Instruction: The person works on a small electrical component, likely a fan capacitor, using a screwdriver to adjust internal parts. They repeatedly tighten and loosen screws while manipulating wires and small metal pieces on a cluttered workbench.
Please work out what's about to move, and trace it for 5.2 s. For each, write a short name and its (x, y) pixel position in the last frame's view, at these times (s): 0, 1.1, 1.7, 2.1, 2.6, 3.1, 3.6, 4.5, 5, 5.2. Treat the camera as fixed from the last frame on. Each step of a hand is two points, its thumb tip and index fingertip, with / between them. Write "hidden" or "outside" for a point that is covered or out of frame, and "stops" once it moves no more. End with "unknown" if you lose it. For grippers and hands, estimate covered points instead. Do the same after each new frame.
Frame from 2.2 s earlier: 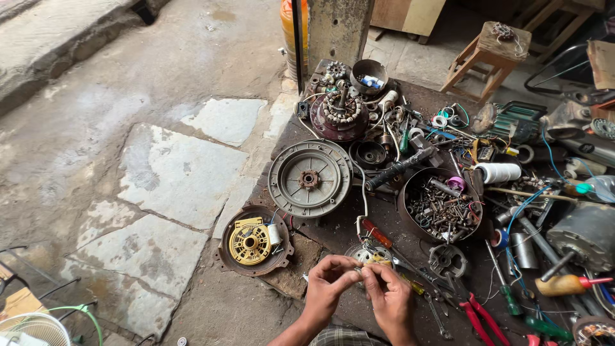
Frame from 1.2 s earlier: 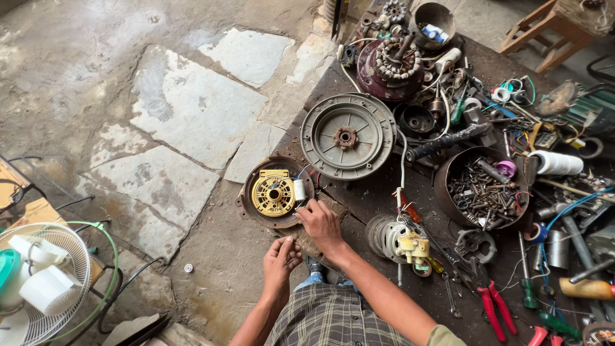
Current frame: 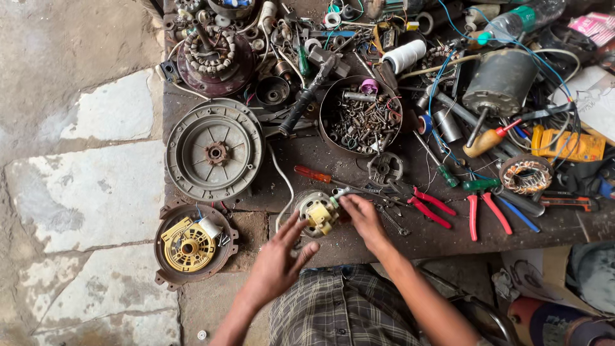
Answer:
red-handled screwdriver: (319, 177) (333, 165) (413, 111) (362, 123) (353, 125) (314, 158) (319, 159) (328, 162) (349, 148) (346, 165)
left hand: (319, 247)/(307, 220) (317, 233)/(311, 187) (317, 235)/(315, 178) (317, 239)/(319, 189) (318, 239)/(319, 193) (319, 237)/(315, 189) (315, 243)/(314, 198) (312, 236)/(311, 192) stops
right hand: (343, 199)/(338, 202) (336, 172)/(340, 164) (392, 133)/(489, 73) (348, 143)/(395, 87) (338, 149)/(381, 89) (372, 121)/(358, 136) (279, 157)/(285, 168) (381, 133)/(317, 154) (332, 173)/(321, 172) (329, 182)/(324, 175)

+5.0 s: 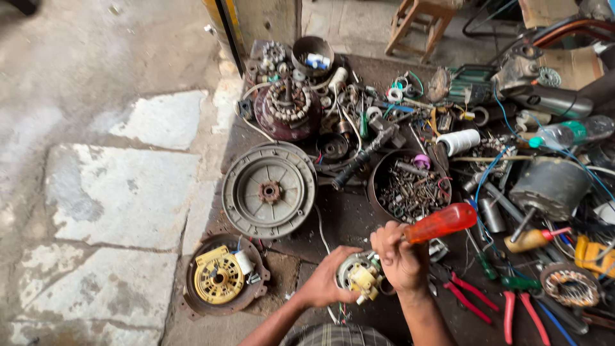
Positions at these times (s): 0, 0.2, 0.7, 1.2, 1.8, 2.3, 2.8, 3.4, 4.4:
red-handled screwdriver: (429, 228) (419, 241) (423, 229) (425, 242) (415, 231) (431, 232) (421, 253) (377, 232) (359, 232)
left hand: (359, 298)/(359, 251) (362, 299)/(361, 249) (365, 302)/(357, 249) (358, 285)/(362, 250) (350, 262)/(359, 260) (351, 259)/(360, 258) (350, 258)/(355, 259) (344, 248)/(348, 252) (341, 243)/(344, 248)
right hand: (406, 248)/(392, 242) (400, 255)/(392, 245) (404, 250)/(385, 250) (410, 255)/(391, 245) (396, 249)/(384, 245) (407, 257)/(388, 249) (399, 263)/(383, 250) (405, 267)/(408, 259) (365, 259)/(362, 253)

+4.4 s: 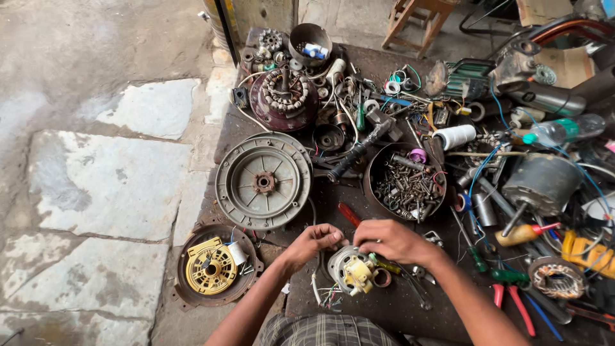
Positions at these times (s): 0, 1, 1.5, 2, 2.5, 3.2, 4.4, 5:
small metal screw: hidden (352, 263) (356, 271) (369, 277) (379, 281) (383, 298) hidden hidden
left hand: (337, 233)/(341, 238) (339, 258)/(341, 257) (344, 270)/(344, 265) (359, 277)/(357, 273) (373, 290)/(371, 278) (380, 302)/(379, 303) (246, 273)/(241, 273) (357, 307)/(359, 272)
right hand: (361, 248)/(358, 242) (360, 272)/(369, 270) (364, 279)/(368, 274) (381, 289)/(382, 282) (386, 285)/(386, 279) (387, 294)/(388, 289) (373, 278)/(373, 242) (364, 278)/(365, 250)

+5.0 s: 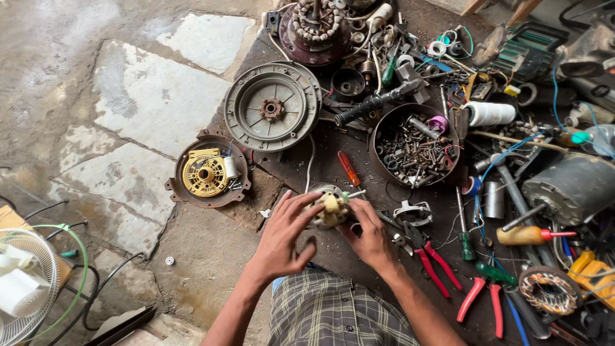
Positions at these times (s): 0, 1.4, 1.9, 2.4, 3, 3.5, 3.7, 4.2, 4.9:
small fan motor with cream gearbox: (331, 207) (298, 227) (305, 224) (308, 224) (310, 226) (311, 226) (309, 222) (326, 232) (292, 177)
grey metal motor end cover: hidden (332, 233) (348, 246) (353, 251) (356, 259) (356, 261) (354, 257) (356, 255) (326, 197)
left hand: (314, 241)/(320, 202) (316, 263)/(306, 216) (320, 250)/(308, 212) (319, 254)/(304, 216) (317, 257)/(306, 218) (316, 254)/(308, 220) (315, 255)/(306, 219) (338, 267)/(328, 212) (309, 207)/(288, 162)
right hand: (339, 227)/(348, 200) (332, 266)/(322, 214) (353, 269)/(346, 228) (370, 261)/(347, 252) (367, 276)/(354, 254) (364, 287)/(360, 265) (360, 281)/(354, 262) (339, 280)/(355, 213) (372, 209)/(375, 193)

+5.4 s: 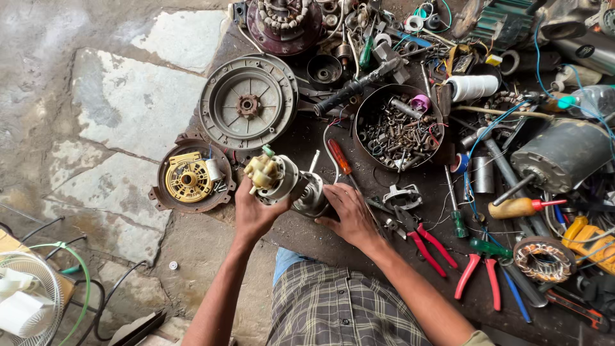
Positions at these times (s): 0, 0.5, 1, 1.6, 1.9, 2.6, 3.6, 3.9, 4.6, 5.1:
small fan motor with cream gearbox: (270, 177) (302, 189) (308, 197) (312, 198) (312, 198) (313, 197) (310, 200) (308, 201) (310, 202) (315, 201)
grey metal motor end cover: (309, 194) (322, 202) hidden hidden hidden hidden hidden hidden hidden hidden
left hand: (293, 194)/(266, 160) (315, 213)/(287, 168) (313, 221)/(294, 170) (311, 223)/(301, 170) (311, 223)/(301, 170) (315, 224)/(303, 170) (316, 226)/(298, 172) (316, 227)/(298, 174) (313, 228)/(299, 176) (321, 223)/(300, 172)
right hand: (317, 223)/(325, 187) (327, 218)/(336, 188) (307, 221)/(308, 173) (311, 219)/(311, 179) (313, 219)/(312, 177) (312, 221)/(311, 181) (311, 210)/(305, 194) (308, 212)/(314, 185) (310, 214)/(312, 185) (319, 217)/(321, 186)

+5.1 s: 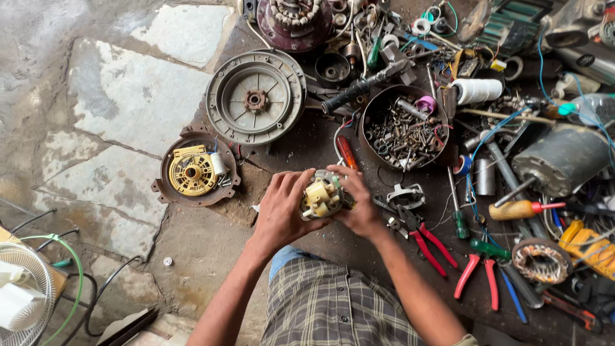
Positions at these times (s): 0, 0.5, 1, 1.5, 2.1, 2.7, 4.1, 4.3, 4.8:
red-handled screwdriver: (349, 159) (349, 159) (345, 156) (366, 125) (252, 144) (320, 191) (334, 178) (299, 194) (300, 239)
small fan motor with cream gearbox: (322, 196) (318, 198) (309, 195) (302, 197) (300, 199) (301, 203) (314, 218) (314, 216) (322, 189)
left hand: (328, 218)/(311, 167) (326, 228)/(308, 170) (311, 224)/(310, 170) (300, 227)/(312, 172) (300, 231)/(303, 186) (299, 229)/(295, 184) (315, 227)/(330, 215) (318, 229)/(331, 214) (328, 226)/(328, 217)
right hand: (324, 213)/(327, 182) (352, 196)/(359, 179) (355, 175)/(360, 176) (422, 165)/(438, 154) (352, 192)/(357, 172) (392, 224)/(419, 193) (367, 216)/(381, 187) (357, 237)/(353, 220) outside/(422, 336)

